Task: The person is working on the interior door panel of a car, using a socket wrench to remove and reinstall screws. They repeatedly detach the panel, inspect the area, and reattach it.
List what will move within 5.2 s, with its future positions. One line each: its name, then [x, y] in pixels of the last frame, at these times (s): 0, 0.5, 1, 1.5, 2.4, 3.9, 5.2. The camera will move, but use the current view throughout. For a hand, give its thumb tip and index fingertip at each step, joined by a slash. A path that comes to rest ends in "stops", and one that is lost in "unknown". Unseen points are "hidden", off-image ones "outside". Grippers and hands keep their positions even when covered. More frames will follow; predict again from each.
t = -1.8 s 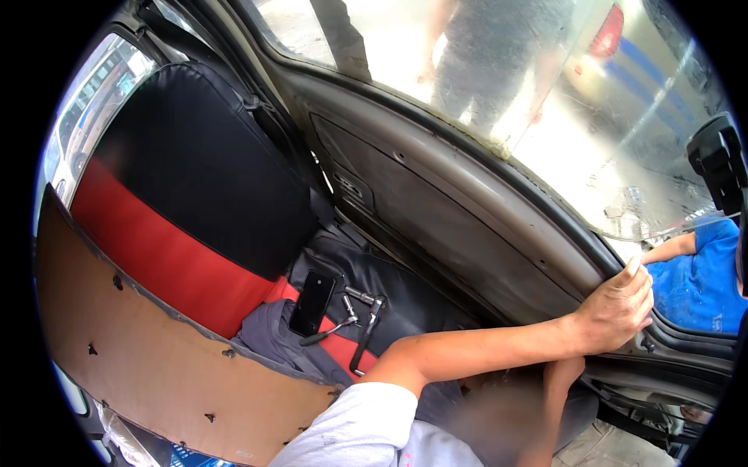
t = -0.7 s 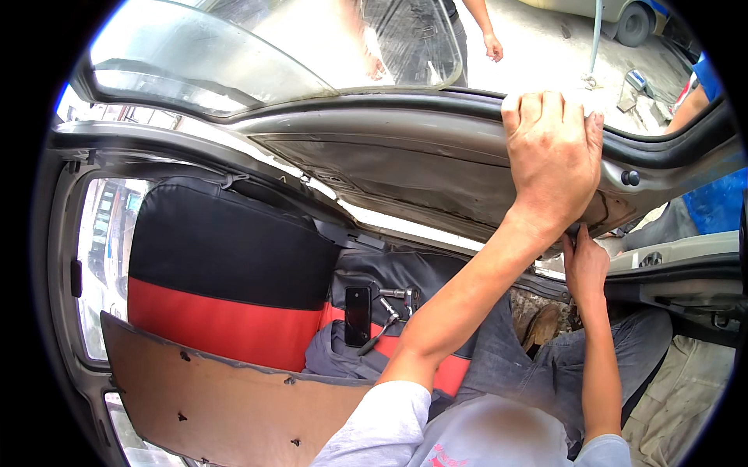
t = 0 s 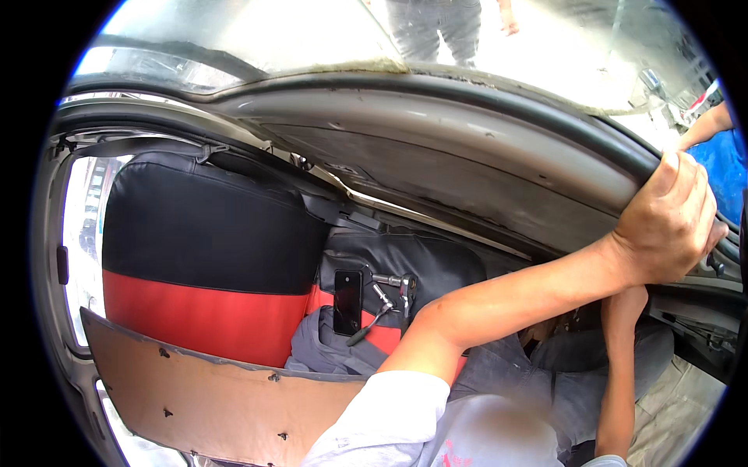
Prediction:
gray car door: [438, 146] [404, 110] [462, 169] [430, 123] [457, 166] [423, 143] [452, 146]
left hand: [714, 227]/[696, 181] [596, 60]/[579, 69] [717, 267]/[706, 202] [672, 132]/[646, 113] [720, 265]/[708, 203] [713, 203]/[693, 167] [718, 235]/[704, 191]
right hand: [609, 271]/[616, 273] [550, 209]/[566, 210] [618, 283]/[625, 282] [576, 234]/[589, 233] [620, 290]/[624, 289] [603, 258]/[611, 260] [612, 269]/[615, 267]

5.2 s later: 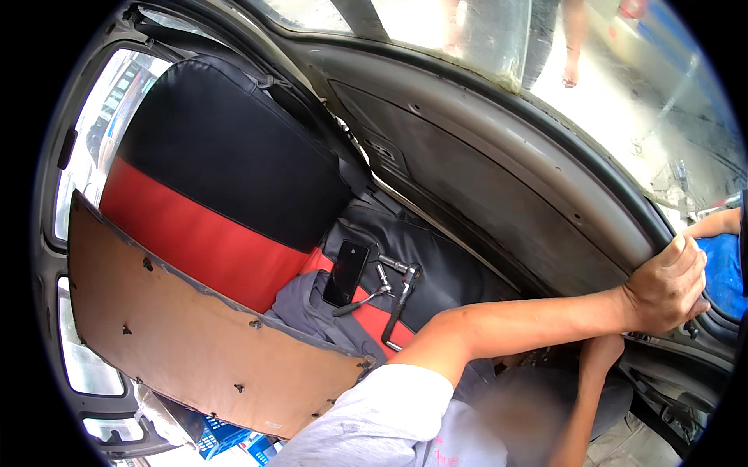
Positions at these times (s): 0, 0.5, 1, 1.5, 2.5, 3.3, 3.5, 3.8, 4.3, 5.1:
gray car door: [497, 163] [483, 120] [479, 109] stops
ratchet socket wrench with black grip: [365, 300] [365, 300] [362, 303] [358, 256] [373, 132] [394, 153] [373, 146] [389, 150] [384, 153] [374, 147]
left hand: [697, 303]/[694, 265] [665, 271]/[667, 238] [408, 287]/[396, 269] [366, 249]/[359, 241] [372, 143]/[382, 137] [376, 140]/[384, 132] [368, 150]/[376, 138] stops
right hand: [595, 316]/[598, 315] [595, 308]/[604, 302] [445, 300]/[450, 290] [434, 286]/[438, 277] [365, 129]/[374, 125] [406, 171]/[413, 166] [376, 150]/[380, 141] [390, 158]/[398, 153] [390, 160]/[394, 157] [384, 155]/[390, 152]

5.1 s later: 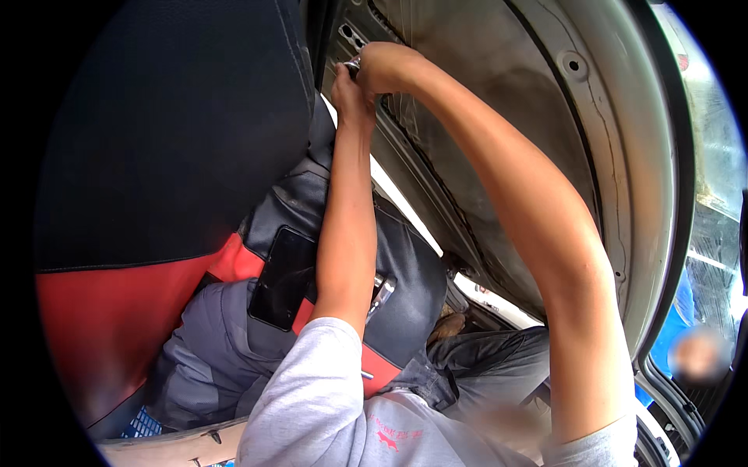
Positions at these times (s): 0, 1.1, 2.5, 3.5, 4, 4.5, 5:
gray car door: [596, 158] [596, 158] [583, 198] [594, 212] stops
ratchet socket wrench with black grip: [354, 69] [360, 97] [351, 93] [363, 84] [343, 77] stops
left hand: [337, 66]/[363, 57] [325, 75]/[341, 70] [314, 75]/[347, 88] [332, 75]/[358, 67] [327, 75]/[350, 66] [312, 81]/[343, 70] [315, 67]/[355, 53]
right hand: [372, 90]/[377, 87] [377, 107]/[388, 93] [654, 315]/[665, 310] [376, 95]/[389, 93] [354, 100]/[361, 93] [349, 95]/[361, 99] [346, 87]/[360, 99]

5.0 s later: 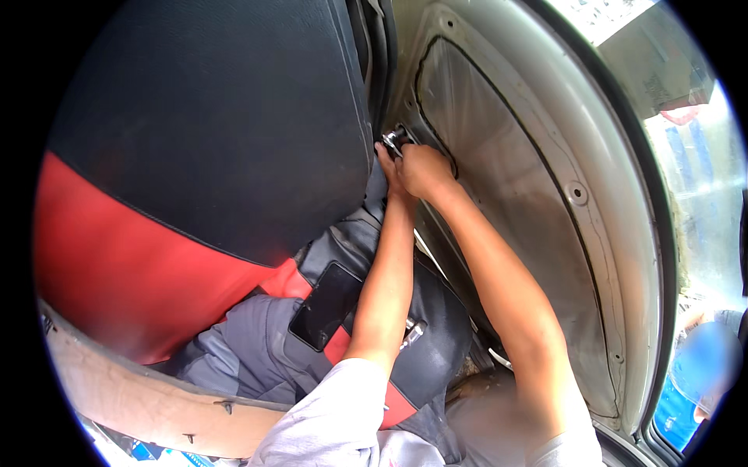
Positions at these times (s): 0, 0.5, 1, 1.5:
gray car door: [594, 263] [594, 263] [594, 263] [585, 296]
ratchet socket wrench with black grip: [395, 148] [430, 212] [370, 336] hidden
left hand: [370, 136]/[403, 127] [404, 186]/[425, 178] [386, 334]/[384, 320] [605, 340]/[631, 295]
right hand: [394, 157]/[405, 168] [434, 229]/[434, 220] [499, 386]/[506, 369] [566, 410]/[578, 406]

